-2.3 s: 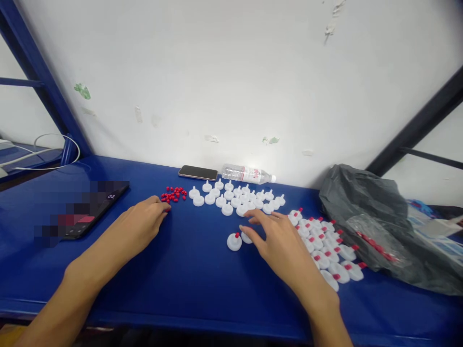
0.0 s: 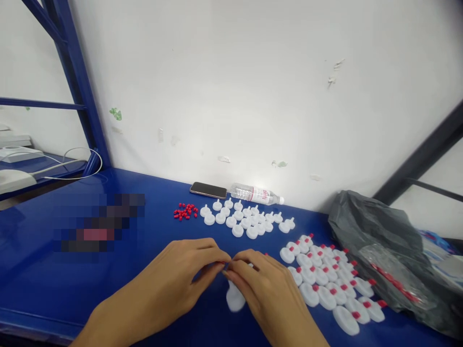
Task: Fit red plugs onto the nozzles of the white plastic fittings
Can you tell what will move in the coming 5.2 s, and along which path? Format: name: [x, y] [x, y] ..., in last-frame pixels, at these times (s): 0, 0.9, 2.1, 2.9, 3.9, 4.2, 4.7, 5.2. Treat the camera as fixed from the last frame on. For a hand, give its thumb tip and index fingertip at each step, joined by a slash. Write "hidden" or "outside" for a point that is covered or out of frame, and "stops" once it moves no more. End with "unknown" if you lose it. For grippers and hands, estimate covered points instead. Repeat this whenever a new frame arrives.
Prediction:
white plastic nozzle fitting: [235, 297] [234, 291] [242, 261] [240, 265] [286, 239] [271, 245] [269, 250] [269, 250]
small red plug: hidden hidden [225, 257] hidden [278, 233] [273, 238] [272, 244] [272, 244]
left hand: [221, 264]/[234, 272] [221, 265]/[233, 271] [229, 260]/[230, 262] [213, 264]/[218, 282] [184, 231]/[183, 215] [181, 231]/[181, 212] [181, 231]/[181, 221] unknown
right hand: [230, 271]/[227, 274] [236, 304]/[228, 289] [239, 273]/[236, 248] [236, 273]/[231, 249] [277, 237]/[278, 237] [271, 240]/[272, 240] [275, 240]/[271, 241] [290, 222]/[290, 225]

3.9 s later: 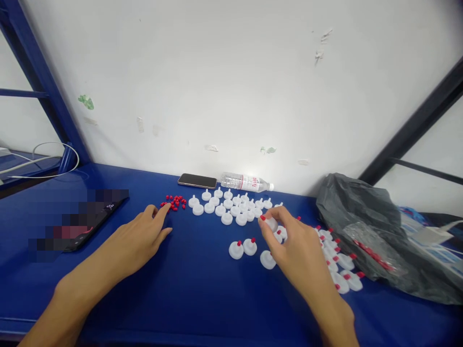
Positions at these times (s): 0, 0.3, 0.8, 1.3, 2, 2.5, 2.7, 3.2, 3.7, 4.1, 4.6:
white plastic nozzle fitting: [270, 224] [257, 230] [255, 236] stops
small red plug: [263, 218] [259, 223] [259, 230] stops
white plastic nozzle fitting: [271, 212] [271, 212] [271, 212] [273, 212] [226, 252] [226, 251] [226, 247] [223, 252] [220, 254] [215, 260] [216, 256]
right hand: [262, 222]/[264, 222] [258, 225]/[259, 225] [262, 226]/[259, 227] [278, 207]/[278, 210] [215, 263]/[220, 240] [213, 263]/[220, 248] [213, 262]/[215, 234] [208, 260]/[209, 238] [206, 264]/[207, 239] [201, 271]/[203, 240] [209, 263]/[209, 248]

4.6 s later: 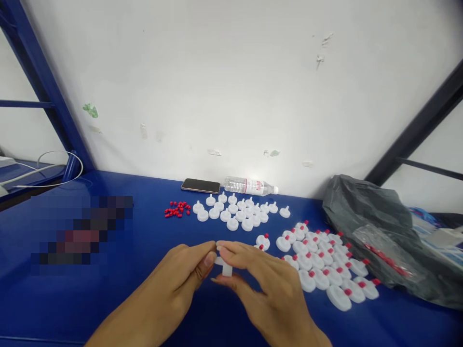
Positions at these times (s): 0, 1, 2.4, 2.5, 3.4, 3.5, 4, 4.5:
white plastic nozzle fitting: [226, 265] [273, 202] [271, 225] [271, 225] hidden hidden hidden hidden
small red plug: hidden [275, 194] [274, 220] [274, 220] hidden hidden hidden hidden
white plastic nozzle fitting: [284, 212] [284, 212] [286, 199] [284, 197] [242, 217] [242, 218] [242, 218] [242, 214]
left hand: [217, 256]/[220, 272] [190, 191]/[192, 194] [185, 211]/[185, 214] [185, 207]/[186, 210] [223, 215]/[232, 213] [225, 218]/[234, 216] stops
right hand: [220, 273]/[220, 257] [273, 196]/[274, 199] [288, 196]/[287, 197] [289, 194]/[286, 195] [233, 231]/[236, 207] [231, 232]/[235, 208] [235, 225]/[236, 209] [234, 227]/[233, 207]

